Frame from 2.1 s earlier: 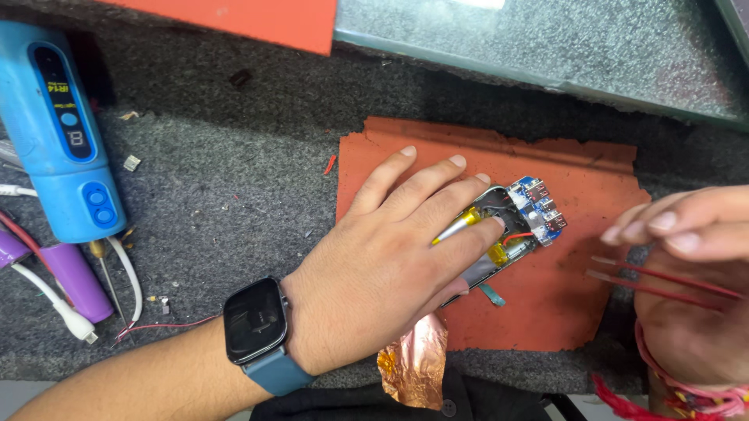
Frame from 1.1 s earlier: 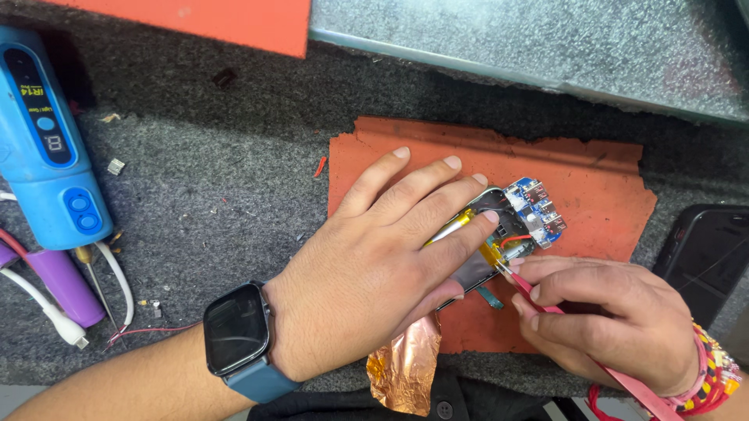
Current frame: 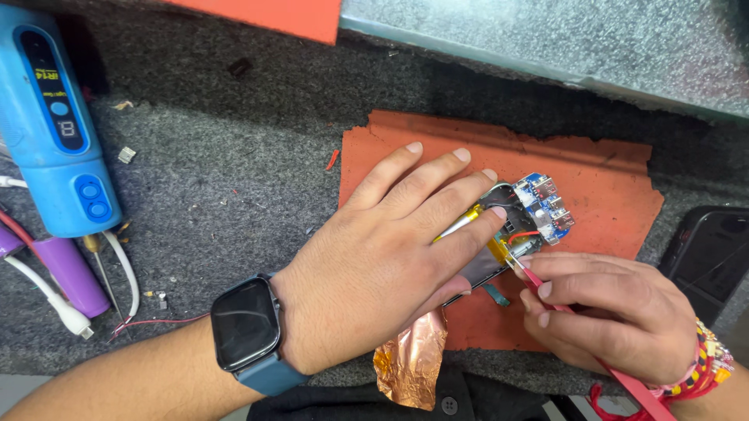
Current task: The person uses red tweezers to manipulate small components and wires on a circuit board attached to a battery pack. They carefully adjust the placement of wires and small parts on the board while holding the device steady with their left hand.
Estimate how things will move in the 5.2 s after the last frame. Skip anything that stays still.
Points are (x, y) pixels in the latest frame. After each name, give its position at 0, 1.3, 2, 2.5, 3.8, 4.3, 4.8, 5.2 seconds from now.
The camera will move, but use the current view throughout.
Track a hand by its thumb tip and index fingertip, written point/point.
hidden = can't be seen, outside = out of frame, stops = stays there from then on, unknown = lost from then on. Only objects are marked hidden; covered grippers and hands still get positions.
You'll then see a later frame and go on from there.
red tweezers: (585, 333) (558, 332) (599, 321) (594, 319) (589, 337) (582, 332) (592, 345) (593, 343)
left hand: (460, 292)/(498, 214) (458, 287)/(493, 209) (459, 290)/(493, 216) (459, 290)/(499, 216) (458, 291)/(496, 215) (456, 293)/(495, 215) (458, 292)/(498, 219) (457, 291)/(514, 210)
right hand: (525, 295)/(544, 310) (529, 321)/(510, 302) (537, 293)/(547, 276) (537, 295)/(535, 278) (525, 307)/(540, 308) (551, 335)/(556, 323) (526, 303)/(548, 311) (524, 312)/(539, 306)

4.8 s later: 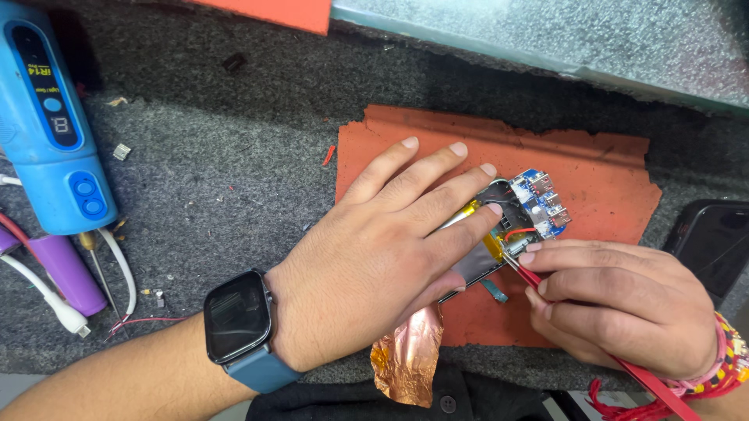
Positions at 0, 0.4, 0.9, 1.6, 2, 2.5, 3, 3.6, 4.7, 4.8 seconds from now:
red tweezers: (591, 339) (592, 337) (600, 338) (609, 304) (593, 292) (602, 290) (620, 291) (736, 279) (654, 304) (653, 307)
opened battery pack with blue circuit board: (462, 246) (460, 247) (461, 255) (467, 254) (484, 254) (490, 258) (499, 257) (456, 218) (442, 219) (441, 220)
teal and yellow tape scrap: hidden hidden hidden hidden (506, 225) (515, 223) (529, 229) (632, 214) (488, 96) (488, 96)
left hand: (456, 286)/(495, 212) (455, 285)/(511, 203) (453, 292)/(513, 188) (457, 289)/(514, 191) (472, 253)/(492, 192) (412, 316)/(478, 204) (452, 292)/(523, 202) (346, 223)/(423, 138) (519, 302)/(557, 182) (520, 297)/(555, 182)
right hand: (525, 297)/(547, 305) (523, 306)/(538, 300) (531, 306)/(554, 302) (540, 280)/(544, 268) (534, 253)/(541, 240) (547, 249)/(561, 240) (559, 251)/(570, 241) (665, 211)/(667, 209) (575, 272)/(614, 273) (572, 267)/(612, 270)

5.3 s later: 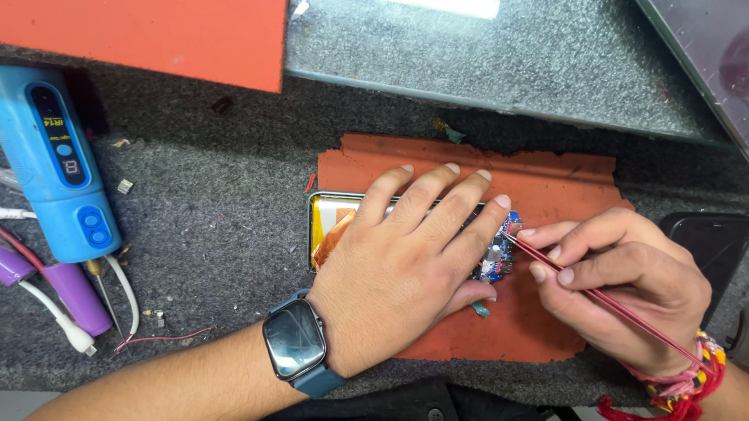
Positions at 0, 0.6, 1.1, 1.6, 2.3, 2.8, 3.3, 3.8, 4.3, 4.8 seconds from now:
red tweezers: (606, 301) (606, 285) (611, 288) (595, 298) (586, 300) (578, 305) (581, 304) (579, 305) (578, 294) (589, 294)
left hand: (485, 302)/(502, 200) (485, 299)/(502, 197) (486, 295)/(505, 194) (493, 287)/(506, 190) (490, 289)/(504, 191) (490, 286)/(503, 188) (490, 289)/(504, 189) (490, 289)/(506, 191) (489, 288)/(504, 190) (495, 284)/(508, 189)
right hand: (538, 272)/(568, 281) (542, 269)/(567, 274) (541, 262)/(570, 269) (529, 264)/(566, 273) (522, 266)/(561, 273) (517, 264)/(548, 269) (521, 262)/(560, 264) (518, 262)/(559, 272) (525, 267)/(562, 269) (528, 259)/(575, 272)

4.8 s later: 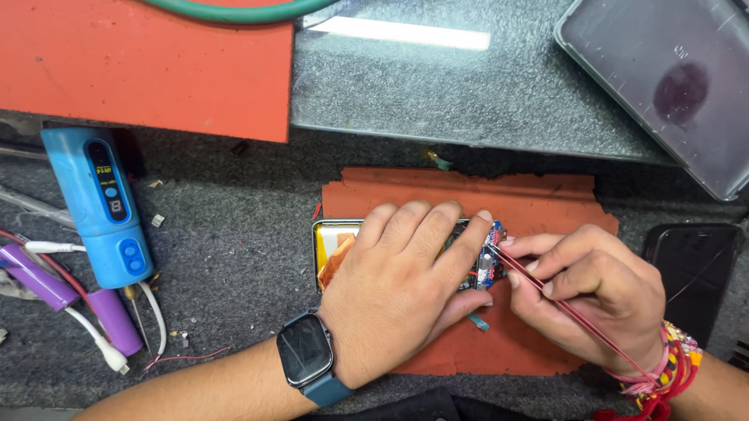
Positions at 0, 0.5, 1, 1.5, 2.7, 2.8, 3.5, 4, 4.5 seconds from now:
red tweezers: (570, 311) (586, 300) (578, 308) (582, 306) (580, 310) (583, 322) (581, 332) (603, 318) (599, 325)
left hand: (481, 305)/(485, 218) (482, 308)/(485, 218) (482, 309)/(486, 220) (480, 308)/(484, 220) (482, 314)/(487, 220) (484, 316)/(494, 231) (470, 297)/(483, 271) (468, 287)/(490, 240) (478, 311)/(492, 223)
right hand: (514, 280)/(556, 291) (524, 274)/(566, 285) (521, 284)/(563, 290) (516, 279)/(557, 287) (516, 282)/(558, 288) (515, 295)/(556, 299) (524, 318)/(562, 314) (537, 301)/(556, 299) (535, 313)/(556, 309)

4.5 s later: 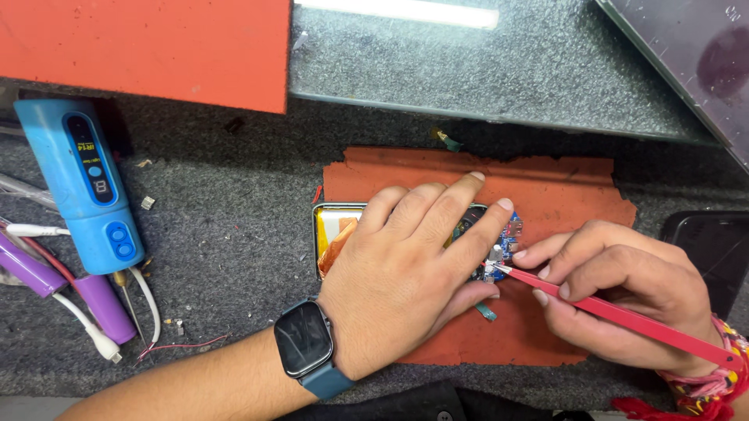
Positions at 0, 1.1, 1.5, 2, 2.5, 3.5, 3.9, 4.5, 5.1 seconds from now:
red tweezers: (618, 316) (618, 315) (611, 331) (602, 309) (597, 314) (609, 279) (602, 280) (605, 301) (610, 277)
left hand: (488, 300)/(505, 205) (488, 310)/(512, 200) (489, 303)/(506, 204) (488, 303)/(501, 201) (490, 300)/(490, 196) (500, 300)/(480, 191) stops
right hand: (547, 303)/(572, 298) (549, 308)/(580, 296) (537, 313)/(566, 304) (536, 302)/(564, 289) (538, 299)/(551, 284) (550, 280)/(573, 265) (545, 280)/(572, 267) (538, 288)/(562, 279) (548, 280)/(575, 267)

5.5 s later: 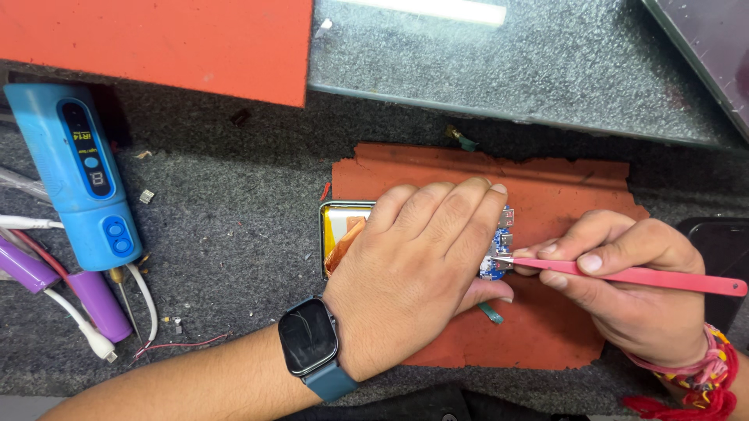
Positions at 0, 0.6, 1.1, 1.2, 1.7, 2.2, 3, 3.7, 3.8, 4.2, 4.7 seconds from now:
red tweezers: (620, 274) (623, 275) (622, 301) (616, 296) (616, 275) (616, 267) (630, 269) (627, 287) (627, 282) (628, 290) (643, 293)
right hand: (558, 277)/(586, 265) (557, 278)/(586, 264) (548, 287)/(582, 276) (546, 286)/(578, 273) (551, 276)/(578, 263) (558, 279)/(582, 263) (558, 268)/(589, 256) (555, 277)/(578, 266) (557, 278)/(582, 264) (556, 280)/(585, 268) (575, 283)/(609, 267)

